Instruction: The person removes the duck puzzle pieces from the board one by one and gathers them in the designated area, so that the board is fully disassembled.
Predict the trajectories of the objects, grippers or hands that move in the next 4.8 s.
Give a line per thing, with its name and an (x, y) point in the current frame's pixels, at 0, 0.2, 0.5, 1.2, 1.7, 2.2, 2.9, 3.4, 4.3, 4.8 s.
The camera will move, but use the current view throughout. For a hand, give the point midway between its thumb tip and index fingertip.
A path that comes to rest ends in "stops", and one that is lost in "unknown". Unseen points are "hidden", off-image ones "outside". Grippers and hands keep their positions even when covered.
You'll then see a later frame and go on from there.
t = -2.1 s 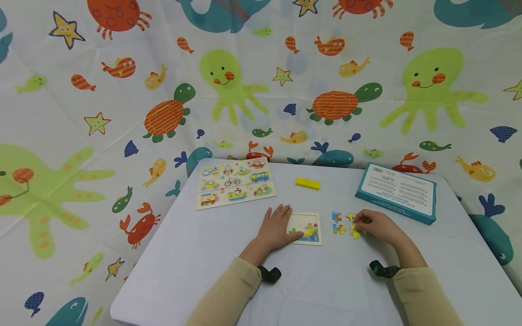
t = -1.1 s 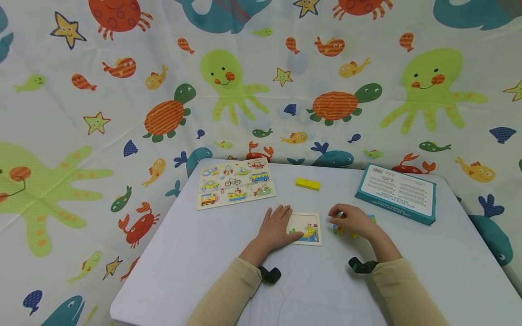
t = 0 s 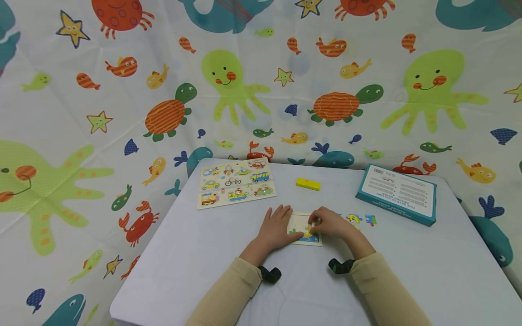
yellow and pink duck puzzle edge piece: (312, 228) (312, 228) (312, 228) (311, 228) (312, 225) (328, 220) (357, 225) (370, 228) (373, 233) (374, 233)
right hand: (305, 229) (306, 230) (307, 229) (307, 227) (308, 220) (322, 216) (353, 218) (364, 222) (369, 229) (352, 219)

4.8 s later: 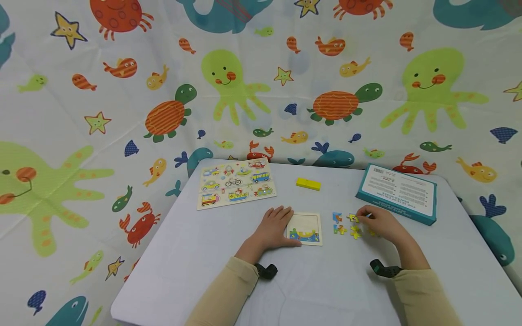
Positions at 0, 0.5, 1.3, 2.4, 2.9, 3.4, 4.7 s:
green and blue puzzle corner piece: (294, 235) (294, 235) (294, 235) (294, 233) (295, 232) (298, 230) (333, 237)
right hand: (352, 219) (321, 217) (291, 228) (291, 229) (291, 228) (294, 224) (330, 230)

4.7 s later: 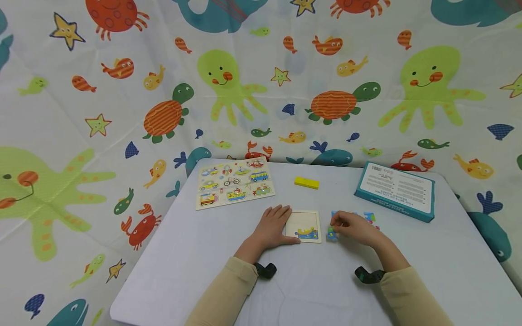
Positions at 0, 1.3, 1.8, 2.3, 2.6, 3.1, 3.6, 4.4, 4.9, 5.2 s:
right hand: (329, 229) (334, 234) (321, 227) (302, 226) (295, 226) (294, 228) stops

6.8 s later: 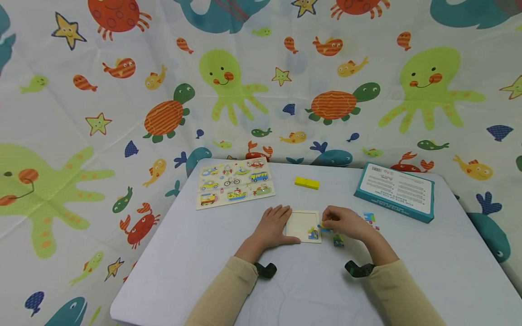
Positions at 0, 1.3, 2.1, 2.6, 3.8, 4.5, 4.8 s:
yellow and blue duck puzzle edge piece: (325, 228) (359, 243) stops
right hand: (319, 224) (354, 237) (353, 238) (341, 229) (306, 227) stops

